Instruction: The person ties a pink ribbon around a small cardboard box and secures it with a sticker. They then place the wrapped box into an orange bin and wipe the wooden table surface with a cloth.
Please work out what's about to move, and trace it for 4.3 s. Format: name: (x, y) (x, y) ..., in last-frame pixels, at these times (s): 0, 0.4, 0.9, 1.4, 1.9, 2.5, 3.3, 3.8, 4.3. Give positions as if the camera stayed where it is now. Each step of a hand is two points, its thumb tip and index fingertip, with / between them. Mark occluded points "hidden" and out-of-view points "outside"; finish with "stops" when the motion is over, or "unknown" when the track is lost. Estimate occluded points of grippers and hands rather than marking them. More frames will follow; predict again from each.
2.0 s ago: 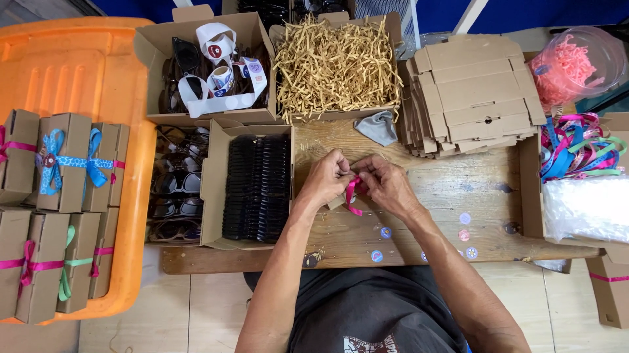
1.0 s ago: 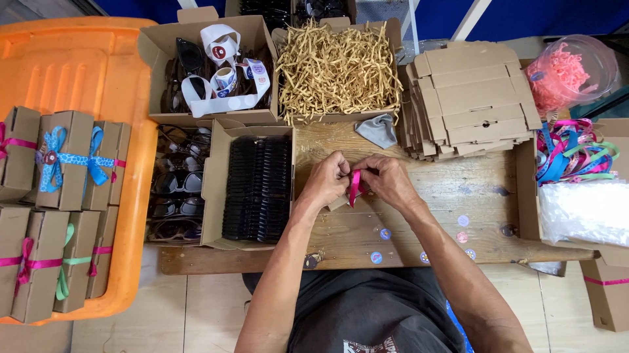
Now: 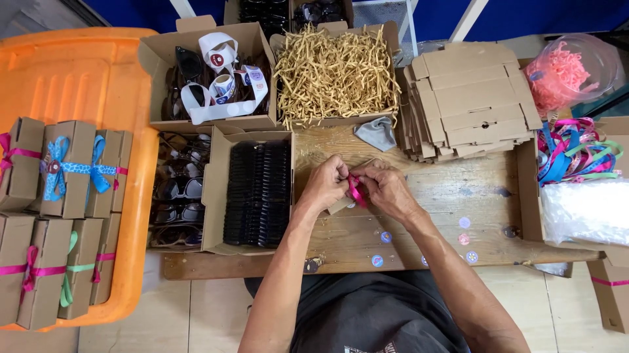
pink ribbon: (355, 188) (356, 192) (352, 185) (352, 188) (355, 180) (350, 170) (354, 177) (354, 179) (357, 187)
right hand: (360, 175)/(353, 174) (364, 181)/(358, 184) (358, 178)/(353, 174) (363, 178)/(359, 179) (357, 172)/(349, 161) (357, 179)/(351, 167) (356, 180)/(353, 174) (356, 183)/(353, 180) (359, 185)/(356, 187)

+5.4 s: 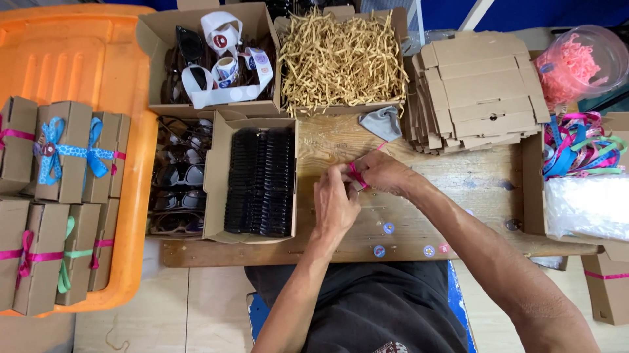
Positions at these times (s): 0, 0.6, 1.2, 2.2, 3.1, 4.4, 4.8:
left hand: (352, 190)/(347, 169) (353, 181)/(337, 163) (353, 181)/(339, 165) (345, 187)/(338, 174) (336, 184)/(337, 173) (358, 197)/(361, 188) (360, 187)/(350, 177)
right hand: (363, 179)/(355, 184) (365, 178)/(360, 181) (362, 175)/(360, 178) (372, 177)/(371, 170) (385, 170)/(385, 166) (364, 169)/(385, 149) (373, 181)/(375, 170)

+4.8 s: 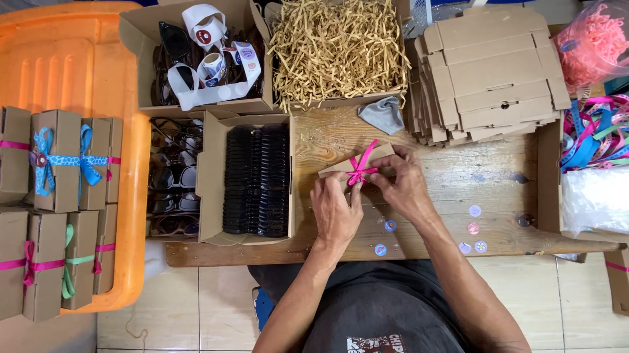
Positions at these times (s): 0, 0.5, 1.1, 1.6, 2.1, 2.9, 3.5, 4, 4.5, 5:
left hand: (358, 185)/(346, 176) (356, 183)/(341, 165) (352, 179)/(335, 166) (351, 180)/(329, 166) (351, 183)/(332, 166) (352, 185)/(335, 169) (350, 184)/(335, 168) (350, 182)/(335, 168) (353, 183)/(345, 166) (350, 179)/(361, 170)
right hand: (373, 178)/(374, 166) (371, 172)/(370, 169) (372, 170)/(376, 161) (370, 171)/(373, 163) (376, 172)/(375, 163) (375, 170)/(374, 163) (374, 170)/(375, 163) (379, 167)/(379, 159) (363, 179)/(388, 151) (360, 183)/(384, 156)

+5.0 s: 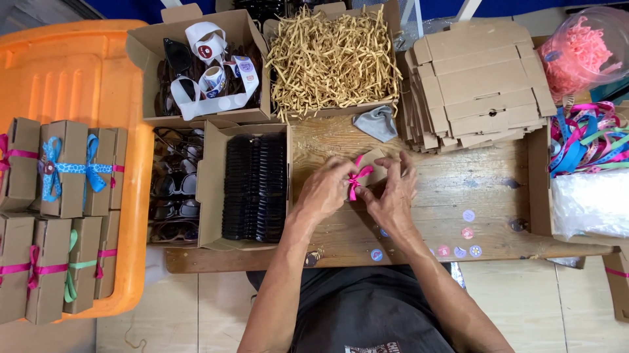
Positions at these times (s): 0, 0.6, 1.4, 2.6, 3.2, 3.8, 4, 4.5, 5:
right hand: (355, 188)/(378, 163) (354, 179)/(372, 164) (355, 180)/(376, 162) (357, 177)/(371, 173) (344, 198)/(355, 195) (357, 195)/(360, 199) (361, 195)/(364, 199) (360, 183)/(359, 179) (351, 188)/(351, 180)

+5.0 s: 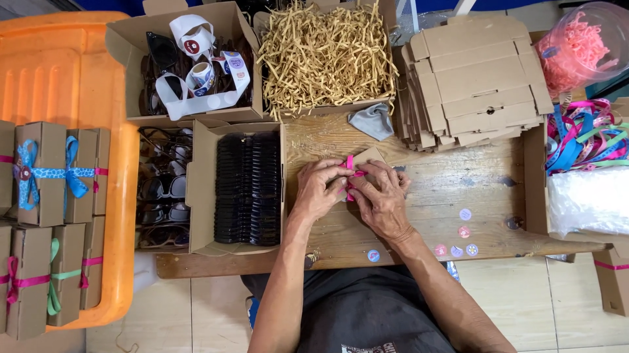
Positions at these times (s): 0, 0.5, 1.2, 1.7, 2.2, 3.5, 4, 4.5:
left hand: (344, 180)/(352, 173) (343, 179)/(350, 169) (345, 171)/(350, 149) (345, 167)/(352, 154) (345, 165)/(351, 154) (274, 121)/(267, 113) (245, 96)/(230, 86) (239, 111)/(236, 96)
right hand: (349, 189)/(348, 180) (349, 188)/(349, 177) (354, 186)/(349, 171) (352, 186)/(349, 172) (357, 185)/(345, 174) (363, 182)/(371, 162) (370, 179)/(378, 160) (378, 174)/(387, 156)

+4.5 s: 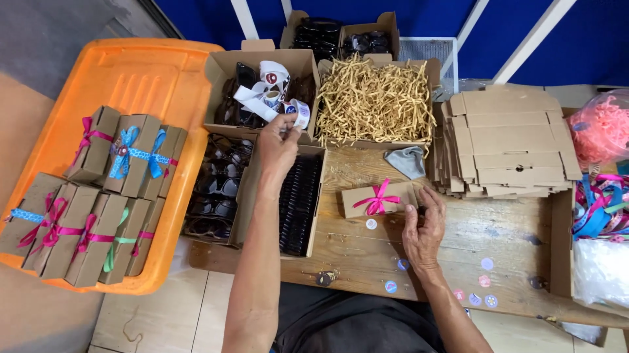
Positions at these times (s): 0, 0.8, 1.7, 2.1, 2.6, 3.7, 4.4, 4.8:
left hand: (298, 130)/(299, 119) (294, 124)/(293, 111) (304, 127)/(305, 114) (296, 128)/(298, 116) (296, 125)/(300, 112) (247, 113)/(245, 113) (267, 111)/(275, 109) (277, 121)/(283, 109)
right hand: (409, 205)/(419, 190) (396, 178)/(398, 167) (312, 125)/(315, 110) (312, 121)/(313, 111) (303, 126)/(304, 116) (305, 121)/(305, 111) (272, 118)/(270, 102) (280, 113)/(279, 103)

